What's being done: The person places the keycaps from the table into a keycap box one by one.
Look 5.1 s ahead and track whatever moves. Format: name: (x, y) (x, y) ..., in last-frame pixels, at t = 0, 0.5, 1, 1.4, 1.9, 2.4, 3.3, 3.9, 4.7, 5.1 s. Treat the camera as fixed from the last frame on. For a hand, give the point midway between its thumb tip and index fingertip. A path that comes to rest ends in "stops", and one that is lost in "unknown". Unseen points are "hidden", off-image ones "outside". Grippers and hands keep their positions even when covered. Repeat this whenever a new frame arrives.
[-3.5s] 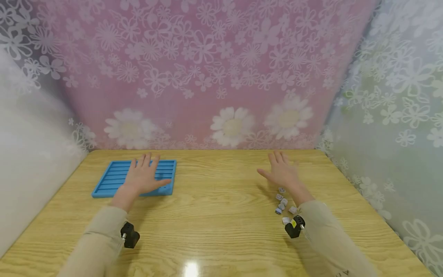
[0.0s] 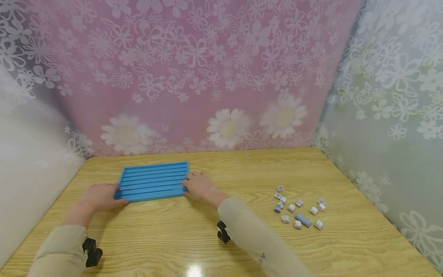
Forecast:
blue slotted keycap tray: (152, 182) (167, 179) (181, 179) (190, 179) (201, 181) (209, 183) (218, 189) (219, 191) stops
left hand: (129, 196) (145, 194) (158, 191) (167, 193) (176, 195) (184, 195) (192, 203) (192, 206) (192, 210) (195, 216)
right hand: (190, 191) (204, 189) (217, 188) (227, 190) (238, 193) (246, 196) (257, 203) (259, 205) (261, 202) (274, 187)

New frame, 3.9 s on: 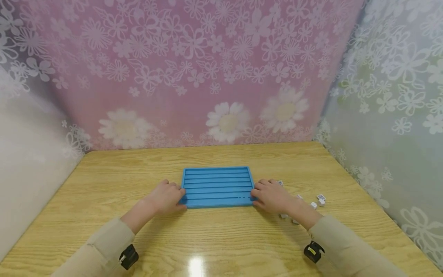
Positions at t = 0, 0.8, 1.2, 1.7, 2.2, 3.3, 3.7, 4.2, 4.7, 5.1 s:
small white keycap: (280, 183) (280, 183) (280, 183) (280, 183) (279, 182) (276, 180) (271, 178) (263, 177) (251, 178) (241, 178)
left hand: (190, 202) (190, 206) (193, 212) stops
right hand: (258, 201) (259, 198) (273, 183) (282, 183) (282, 183) (278, 181) (273, 179) (265, 178) (254, 179) (243, 180)

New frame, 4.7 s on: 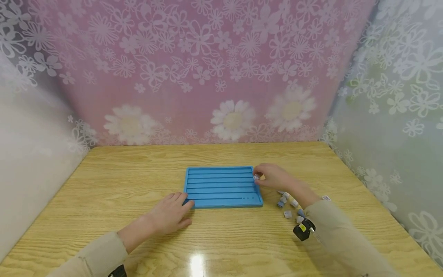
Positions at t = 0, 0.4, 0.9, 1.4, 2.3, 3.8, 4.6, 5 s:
small white keycap: (256, 178) (246, 178) (235, 179) (227, 179) (213, 176) (199, 168) (195, 169) (195, 170)
right hand: (258, 179) (248, 179) (236, 179) (228, 181) (214, 180) (202, 167) (199, 168) (199, 169)

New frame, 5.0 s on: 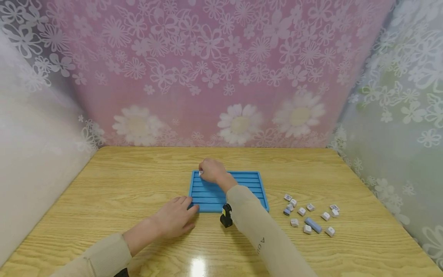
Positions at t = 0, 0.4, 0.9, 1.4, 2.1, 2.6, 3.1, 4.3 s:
right hand: (205, 172) (204, 173) (201, 173) (204, 172) (219, 173) (238, 177) (271, 181) (298, 200)

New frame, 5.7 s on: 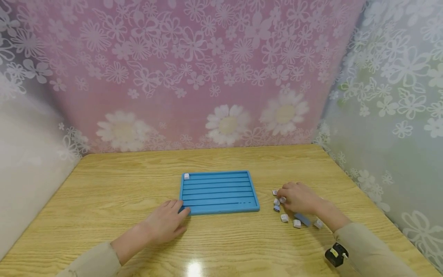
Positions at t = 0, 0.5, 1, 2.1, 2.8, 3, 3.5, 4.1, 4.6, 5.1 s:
small white keycap: (282, 199) (282, 199) (271, 189) (221, 177) (205, 174) (201, 173) (196, 174) (195, 176) stops
right hand: (284, 200) (285, 200) (275, 190) (227, 177) (209, 175) (206, 173) (200, 174) stops

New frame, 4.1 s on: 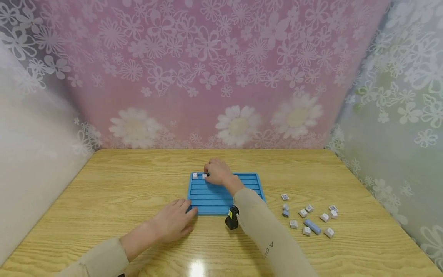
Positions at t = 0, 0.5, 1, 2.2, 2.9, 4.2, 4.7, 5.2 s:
right hand: (209, 175) (209, 175) (207, 175) (231, 170) (265, 178) (310, 209) (307, 216) (306, 214)

